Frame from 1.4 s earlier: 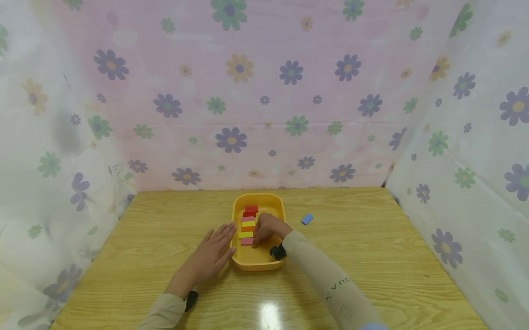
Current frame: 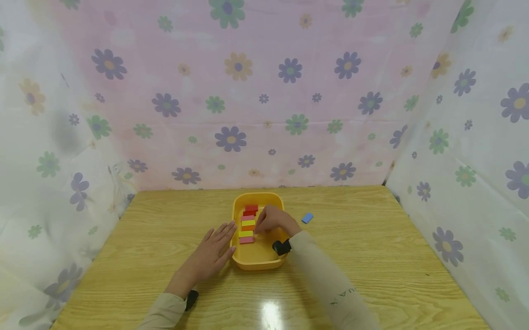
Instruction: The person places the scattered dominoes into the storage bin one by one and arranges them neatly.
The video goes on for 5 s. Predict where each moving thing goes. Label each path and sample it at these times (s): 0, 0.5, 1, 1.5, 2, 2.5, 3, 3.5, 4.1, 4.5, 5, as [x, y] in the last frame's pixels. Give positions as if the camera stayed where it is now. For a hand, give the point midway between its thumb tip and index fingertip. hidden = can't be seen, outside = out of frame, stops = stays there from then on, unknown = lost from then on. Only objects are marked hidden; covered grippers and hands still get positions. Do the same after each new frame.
blue domino: [308, 218] [308, 218] [308, 218] [308, 220] [306, 219] [305, 217] [283, 216] [252, 234] [245, 242] [243, 248] [246, 251]
right hand: [251, 231] [288, 199] [305, 216] [304, 219] [305, 221] [303, 220] [282, 220] [250, 237] [244, 243] [241, 249] [245, 253]

